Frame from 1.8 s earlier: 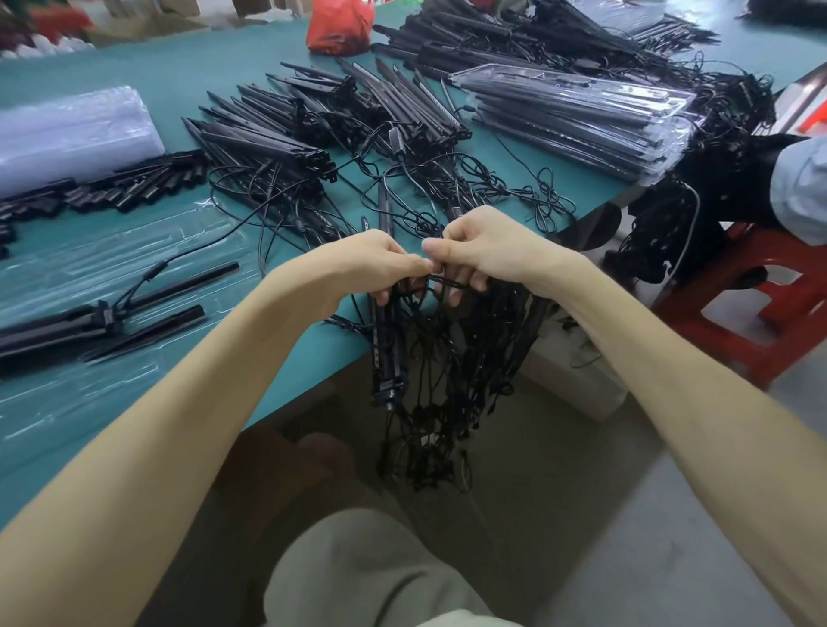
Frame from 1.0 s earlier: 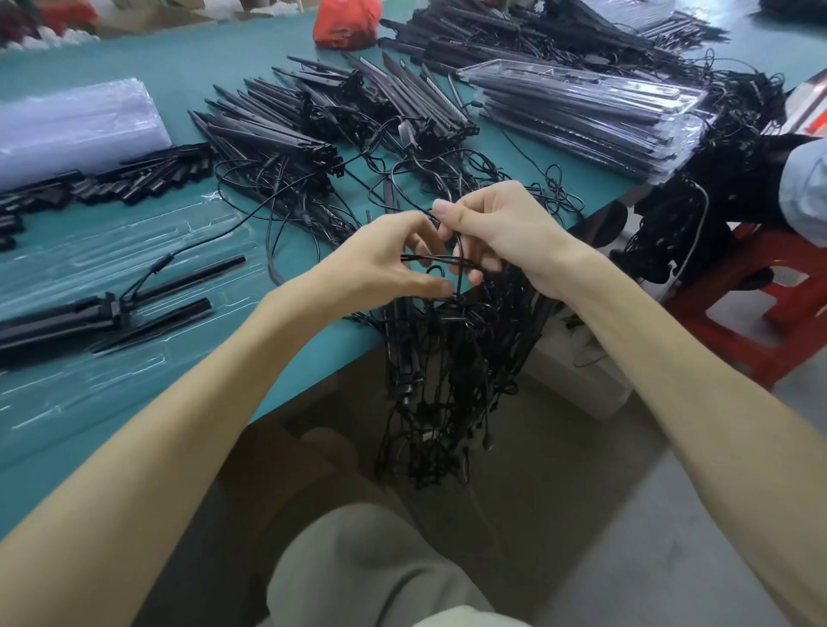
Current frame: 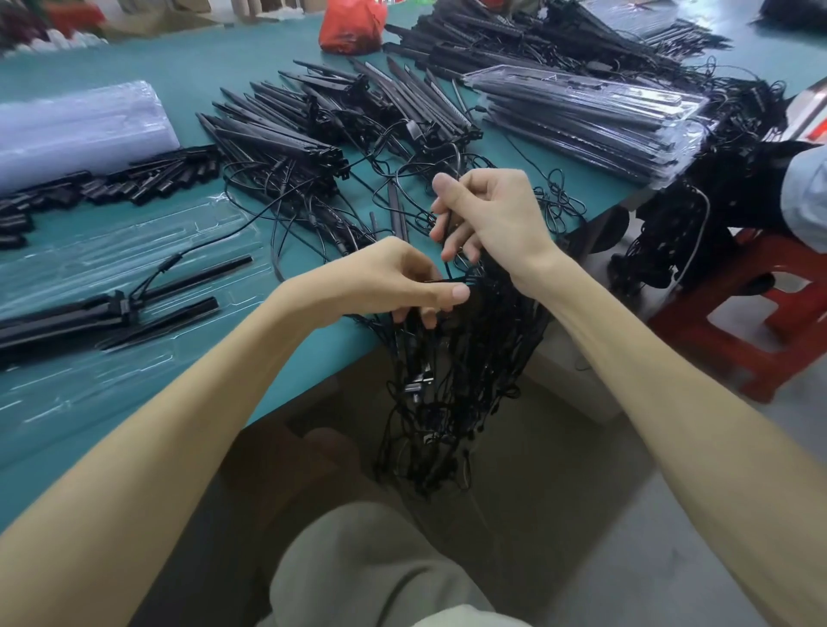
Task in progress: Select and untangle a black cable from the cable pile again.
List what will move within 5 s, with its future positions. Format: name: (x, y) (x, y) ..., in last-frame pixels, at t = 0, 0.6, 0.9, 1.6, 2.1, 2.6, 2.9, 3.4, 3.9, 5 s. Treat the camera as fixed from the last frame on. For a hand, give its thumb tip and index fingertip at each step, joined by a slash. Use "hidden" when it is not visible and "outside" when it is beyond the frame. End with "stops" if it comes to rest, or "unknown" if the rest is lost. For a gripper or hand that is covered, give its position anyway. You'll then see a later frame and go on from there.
black cable with inline switch and USB plug: (450, 274) (446, 259) (423, 206) (207, 181) (13, 253) (2, 199) (82, 213) (132, 211) (176, 227) (141, 226)
left hand: (469, 285)/(443, 307) (440, 231)/(430, 245) (429, 233)/(421, 236) (268, 170)/(272, 160) (56, 198)/(108, 188) outside outside outside (15, 179)/(23, 173) (0, 205)/(7, 198)
right hand: (439, 176)/(442, 213) (463, 141)/(456, 171) (480, 68)/(458, 79) (223, 137)/(217, 164) (58, 240)/(60, 271) (169, 251)/(164, 259) (262, 180)/(248, 186) (260, 185)/(252, 191) (372, 186)/(383, 163) (292, 181)/(297, 187)

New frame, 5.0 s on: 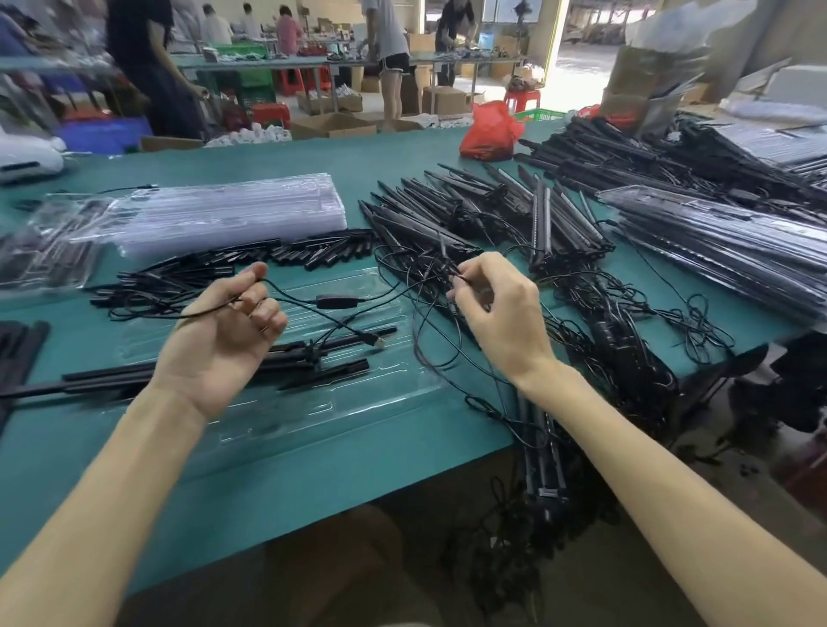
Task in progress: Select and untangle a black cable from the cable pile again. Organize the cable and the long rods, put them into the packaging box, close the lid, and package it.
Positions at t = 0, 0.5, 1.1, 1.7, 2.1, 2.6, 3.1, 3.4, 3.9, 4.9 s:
black cable with inline switch and USB plug: (336, 301) (156, 296) (169, 344) (267, 250) (307, 285) (267, 300) (312, 302) (324, 295) (300, 282) (252, 292)
folded black LED rod assembly: (155, 379) (155, 379) (155, 379) (155, 379) (155, 379) (178, 375) (184, 313) (176, 319) (125, 300) (235, 350)
right hand: (456, 281)/(460, 286) (344, 344)/(354, 353) (363, 338)/(368, 339) (374, 330)/(376, 336) (372, 333)/(373, 337) (374, 328)/(370, 338) (373, 325)/(376, 325) (375, 316)/(370, 333) (364, 329)/(369, 302) (268, 360)/(263, 339)

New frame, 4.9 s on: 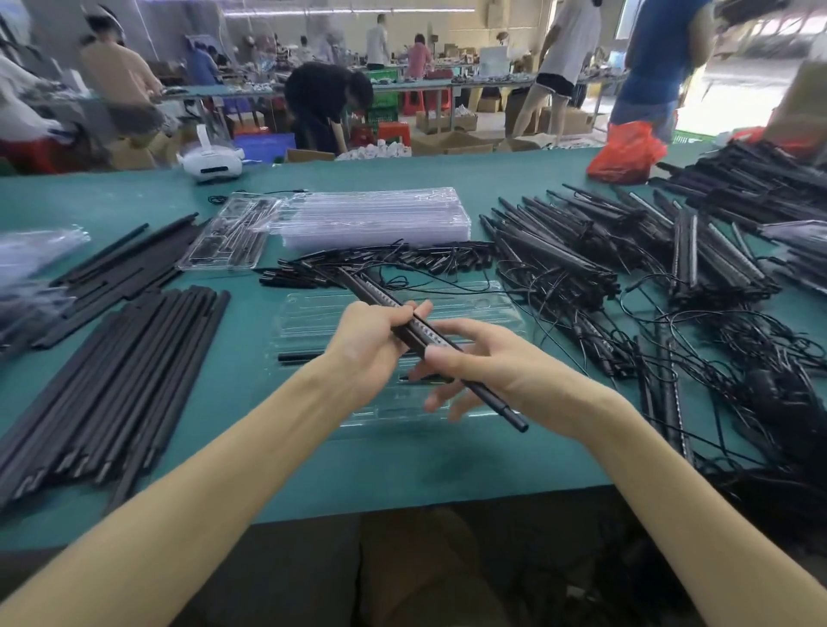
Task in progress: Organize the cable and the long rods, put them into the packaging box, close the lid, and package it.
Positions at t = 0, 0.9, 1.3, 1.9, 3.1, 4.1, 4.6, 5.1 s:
folded black LED rod assembly: (420, 336) (367, 355) (368, 362) (376, 369) (388, 367) stops
left hand: (414, 315)/(417, 313) (290, 350)/(302, 328) (296, 364)/(304, 344) (295, 366)/(305, 354) (374, 354)/(375, 353) (375, 360)/(376, 351) (379, 360)/(374, 355) (389, 361)/(377, 351)
right hand: (425, 351)/(413, 332) (462, 340)/(456, 341) (457, 335)/(452, 335) (454, 341)/(452, 344) (436, 350)/(443, 353) (439, 350)/(446, 348) stops

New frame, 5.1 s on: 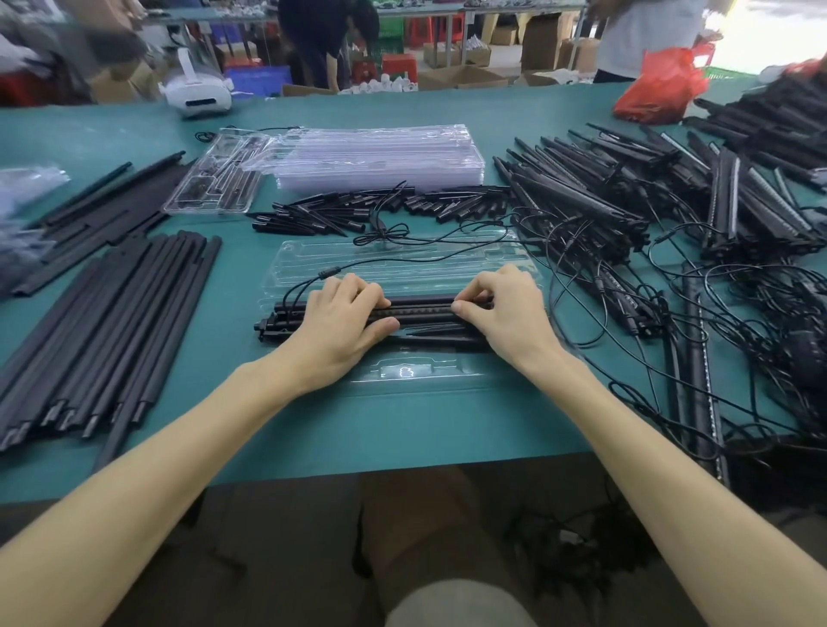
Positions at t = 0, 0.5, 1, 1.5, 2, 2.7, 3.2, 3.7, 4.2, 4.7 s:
black cable with inline switch and USB plug: (406, 239) (406, 239) (406, 239) (404, 243) (405, 244) (415, 242) (425, 243) (438, 245) (449, 252) (437, 250)
folded black LED rod assembly: (394, 317) (389, 318) (387, 317) (381, 315) (384, 319) (383, 317) (384, 317) (389, 315) (369, 312) (364, 310)
left hand: (395, 314)/(382, 303) (403, 312)/(389, 304) (396, 319)/(385, 303) (329, 267)/(326, 280) (362, 309)/(361, 312) (371, 321)/(377, 299) (378, 324)/(379, 284) (373, 325)/(377, 283) (349, 319)/(355, 278) (351, 318)/(357, 277)
right hand: (453, 302)/(458, 304) (451, 301)/(457, 300) (444, 307)/(455, 304) (443, 308)/(453, 306) (445, 307)/(454, 304) (454, 289)/(457, 287) (482, 284)/(496, 281) (509, 300)/(505, 296) (504, 283)/(508, 289) (488, 268)/(501, 265)

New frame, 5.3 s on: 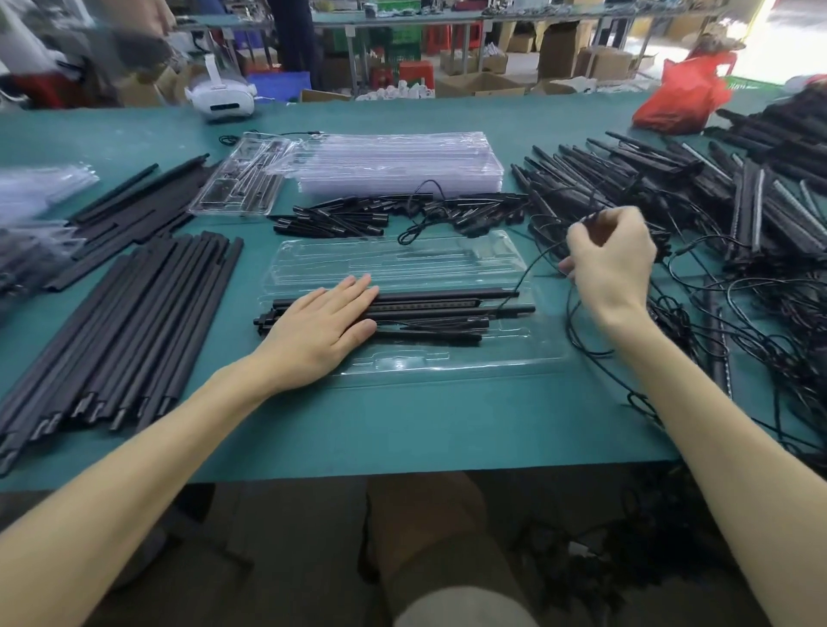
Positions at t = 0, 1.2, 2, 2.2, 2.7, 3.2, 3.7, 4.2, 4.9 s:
black cable with inline switch and USB plug: (498, 233) (459, 266) (480, 247) (478, 240) (403, 293) (356, 308) (352, 320) (410, 340) (399, 338)
left hand: (370, 320)/(377, 281) (371, 322)/(376, 283) (483, 249)/(457, 255) (477, 241)/(466, 242) (414, 282)/(432, 290) (363, 293)/(384, 300) (353, 328)/(362, 319) (406, 344)/(430, 316) (415, 361)/(396, 338)
right hand: (585, 222)/(594, 223) (462, 341)/(485, 339) (459, 345)/(482, 326) (460, 344)/(482, 324) (461, 348)/(484, 331) (460, 345)/(481, 329) (458, 346)/(481, 330) (459, 346)/(481, 329) (473, 346)/(500, 331)

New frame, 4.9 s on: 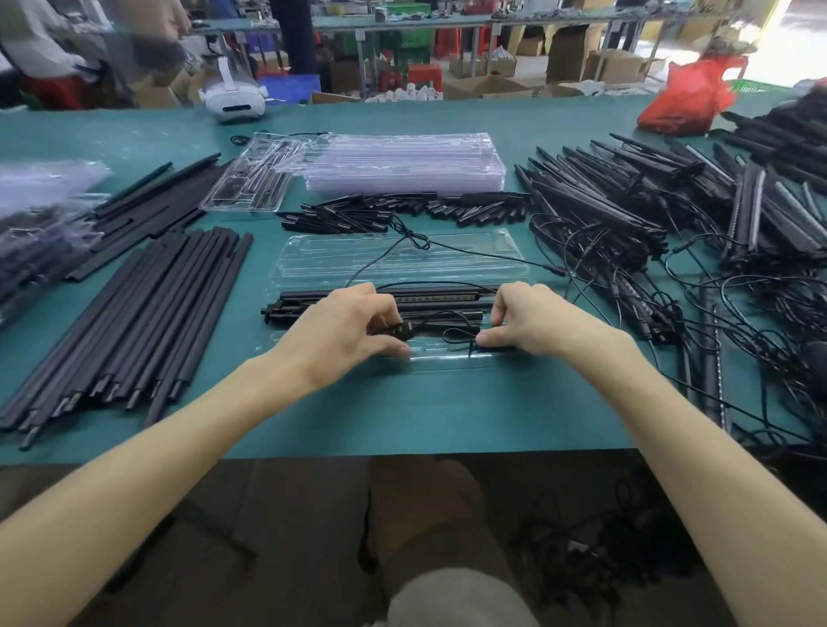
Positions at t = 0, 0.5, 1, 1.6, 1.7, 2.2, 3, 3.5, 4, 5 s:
black cable with inline switch and USB plug: (401, 331) (415, 344) (415, 347) (405, 349) (404, 350) (404, 352) (406, 351) (414, 346) (479, 322) (482, 316)
left hand: (414, 351)/(397, 330) (418, 345)/(415, 340) (425, 353)/(409, 341) (422, 359)/(408, 345) (422, 360)/(407, 343) (416, 362)/(408, 340) (415, 362)/(405, 342) (422, 356)/(419, 335) (477, 316)/(477, 329) (447, 303)/(445, 287)
right hand: (472, 340)/(499, 326) (473, 340)/(498, 327) (473, 340)/(497, 329) (473, 340)/(497, 331) (473, 340)/(498, 331) (473, 341)/(497, 332) (498, 286)/(511, 297) (552, 305)/(549, 279) (554, 316)/(553, 285) (602, 323)/(586, 315)

